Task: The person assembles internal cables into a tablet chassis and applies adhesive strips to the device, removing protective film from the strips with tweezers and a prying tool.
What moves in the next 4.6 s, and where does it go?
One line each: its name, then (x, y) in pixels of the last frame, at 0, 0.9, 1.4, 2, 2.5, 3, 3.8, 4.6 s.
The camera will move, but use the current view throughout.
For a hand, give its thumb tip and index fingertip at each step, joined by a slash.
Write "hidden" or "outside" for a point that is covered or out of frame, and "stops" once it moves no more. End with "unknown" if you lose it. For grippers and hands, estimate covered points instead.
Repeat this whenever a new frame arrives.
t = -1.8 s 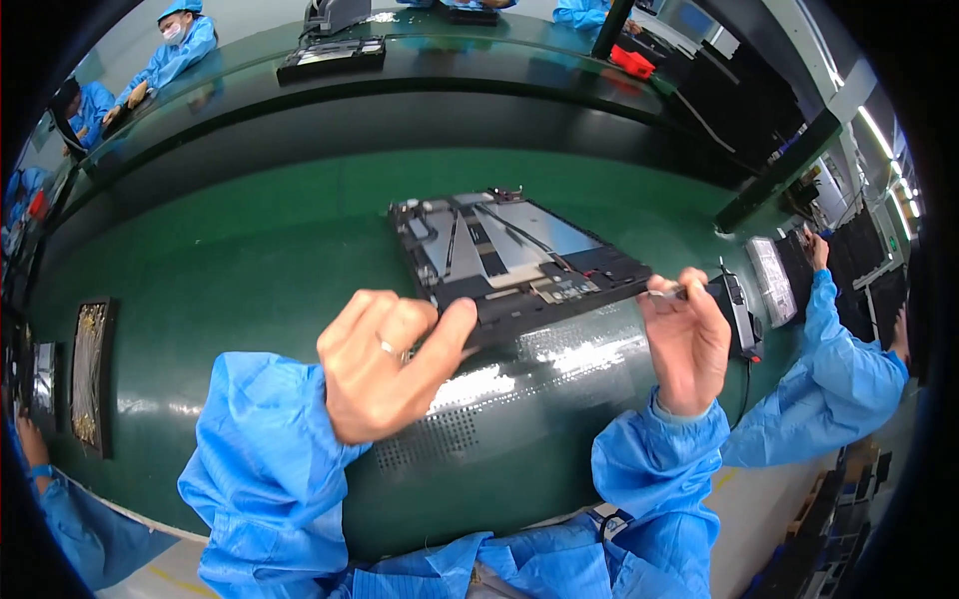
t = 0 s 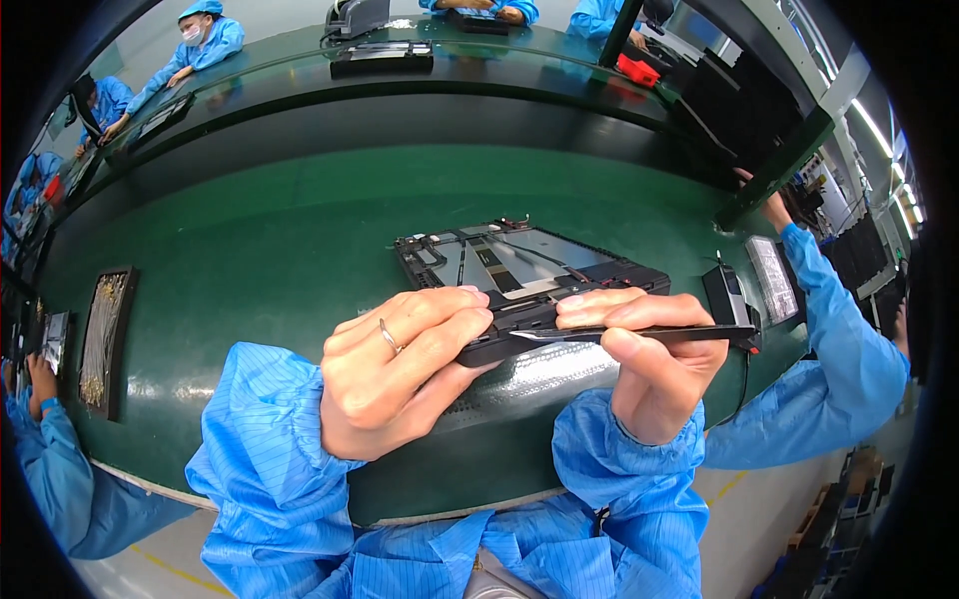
black tweezers: hidden hidden (636, 329) (675, 245) (677, 208) (681, 273) (546, 377) (628, 329)
open black tablet chassis: (517, 277) (516, 276) (514, 275) (557, 271) (549, 247) (522, 295) (512, 301) (532, 292)
left hand: (462, 361)/(477, 313) (459, 361)/(477, 311) (466, 361)/(495, 330) (473, 333)/(486, 238) (416, 270)/(435, 234) (462, 359)/(467, 349) (459, 370)/(462, 357) (451, 357)/(468, 323)

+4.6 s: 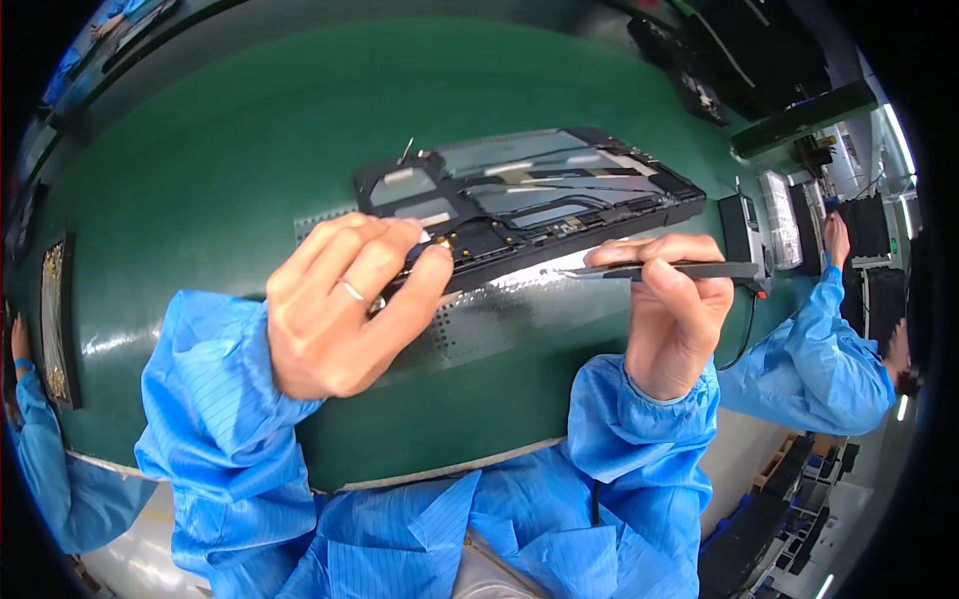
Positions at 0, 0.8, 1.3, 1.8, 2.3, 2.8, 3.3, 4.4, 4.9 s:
black tweezers: (659, 271) (654, 236) (651, 238) (653, 237) (615, 298) (685, 306) (672, 272) (512, 227) (505, 225)
open black tablet chassis: (524, 202) (532, 189) (534, 189) (537, 189) (539, 188) (512, 159) (313, 6) (241, 50) (241, 50)
left hand: (408, 291)/(430, 247) (412, 275)/(414, 227) unknown
right hand: (644, 271)/(643, 252) (634, 236)/(634, 213) (631, 237)/(630, 220) (632, 239)/(635, 215) (571, 301)/(621, 276) (659, 290)/(673, 267) (635, 254)/(654, 241) (476, 233)/(474, 227) (472, 229)/(469, 221)

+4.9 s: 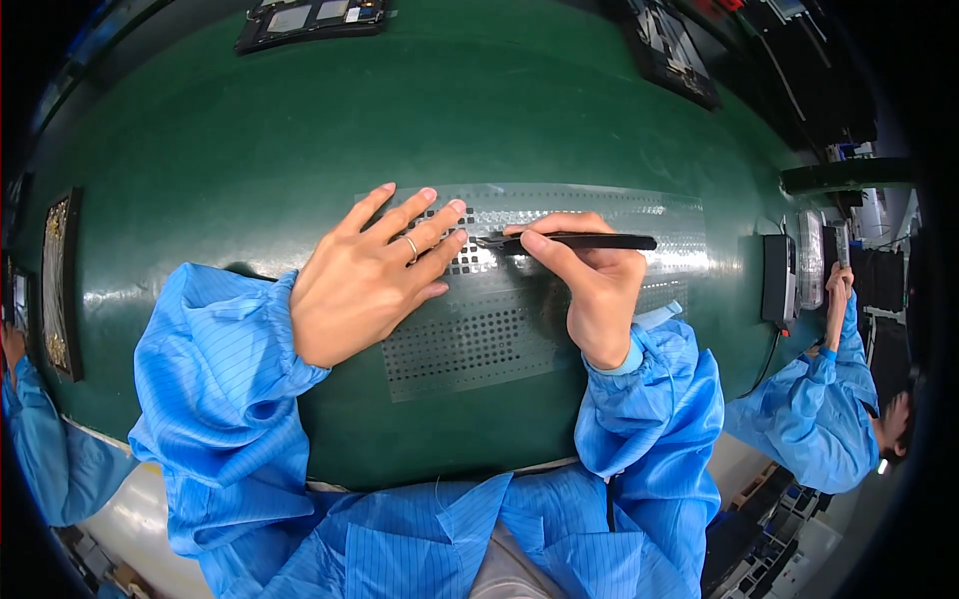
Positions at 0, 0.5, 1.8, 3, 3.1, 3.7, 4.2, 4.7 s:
black tweezers: (569, 241) (564, 239) (688, 63) (772, 337) (766, 321) (763, 311) (758, 304) (754, 298)
open black tablet chassis: (668, 49) (668, 49) (602, 16) (668, 204) (665, 200) hidden hidden hidden
left hand: (425, 291)/(454, 237) (424, 291)/(451, 237) (577, 80)/(563, 23) (572, 259)/(635, 209) (575, 254)/(635, 205) unknown
right hand: (534, 239)/(531, 229) (530, 235)/(525, 229) (683, 55)/(675, 52) (759, 340)/(771, 323) (743, 322)/(753, 305) (745, 311)/(756, 296) unknown

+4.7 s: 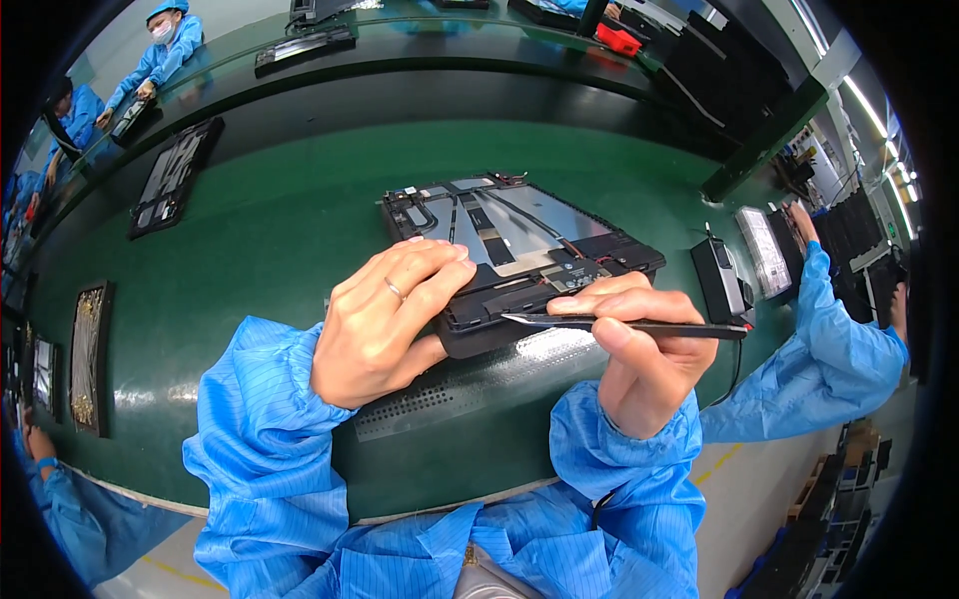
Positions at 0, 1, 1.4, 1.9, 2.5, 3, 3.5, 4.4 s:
black tweezers: (626, 325) (726, 195) (701, 195) (631, 190) (555, 381) (519, 363) (525, 360) (619, 331)
open black tablet chassis: hidden (574, 213) (586, 213) (541, 258) (516, 280) (515, 278) (520, 278) (528, 280)
right hand: (597, 334)/(602, 312) (724, 177)/(722, 169) (711, 199)/(702, 189) (655, 199)/(645, 189) (548, 386)/(539, 380) (505, 369)/(498, 362) (507, 366)/(500, 365) (615, 331)/(609, 320)

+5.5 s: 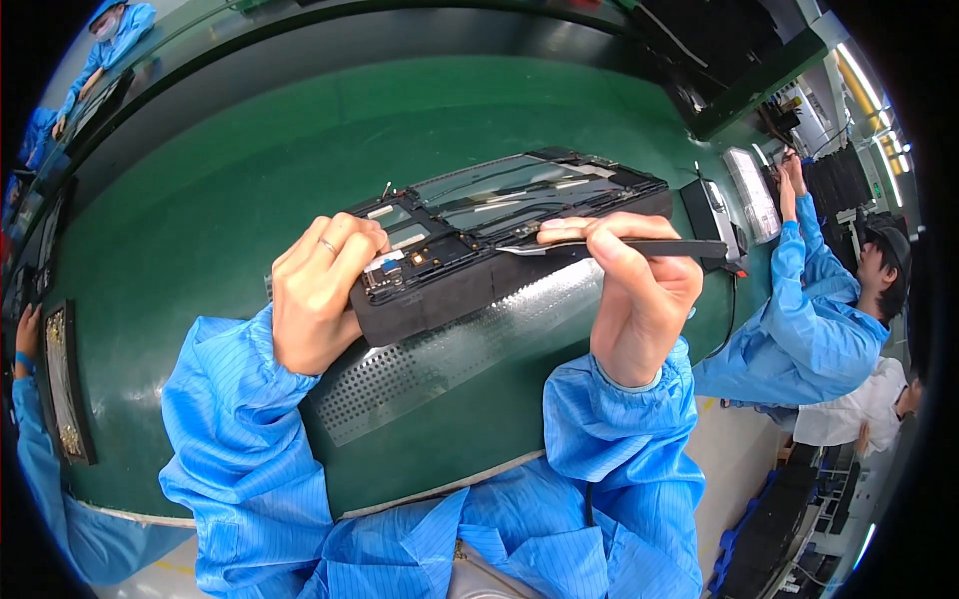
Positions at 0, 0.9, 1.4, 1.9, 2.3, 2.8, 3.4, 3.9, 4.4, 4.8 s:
black tweezers: (614, 247) (607, 254) (604, 254) (601, 257) (600, 258) (598, 259) (595, 260) (595, 260) (596, 261) (537, 322)
left hand: (390, 280)/(376, 240) (381, 275)/(367, 249) (380, 283)/(366, 238) (379, 283)/(364, 241) (380, 278)/(362, 252) (378, 275)/(362, 251) stops
right hand: (598, 245)/(594, 230) (583, 251)/(577, 238) (587, 251)/(584, 237) (586, 256)/(581, 243) (577, 256)/(576, 241) unknown

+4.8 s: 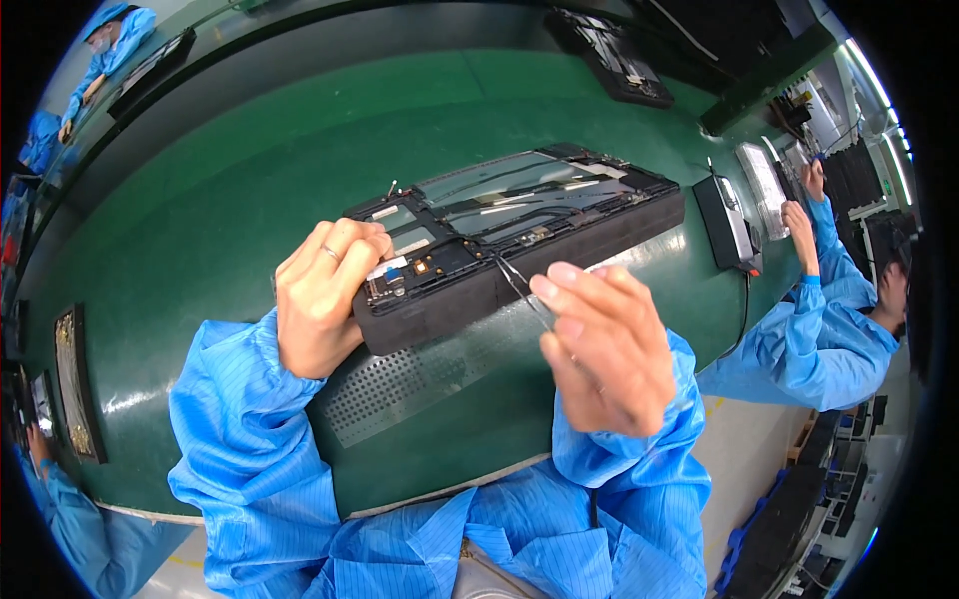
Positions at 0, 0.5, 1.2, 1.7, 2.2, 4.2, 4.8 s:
black tweezers: (557, 329) (696, 326) (635, 288) (603, 285) (533, 307) (498, 265) (597, 130)
open black tablet chassis: (506, 229) (394, 158) (255, 107) (154, 166) stops
left hand: (390, 280)/(374, 255) (317, 212)/(310, 196) (298, 148)/(260, 127) (281, 165)/(267, 158) (405, 366)/(427, 310) unknown
right hand: (538, 327)/(563, 308) (684, 309)/(686, 277) (610, 277)/(615, 252) (573, 277)/(575, 251) (502, 319)/(496, 300) (475, 268)/(469, 263) (592, 121)/(579, 118)

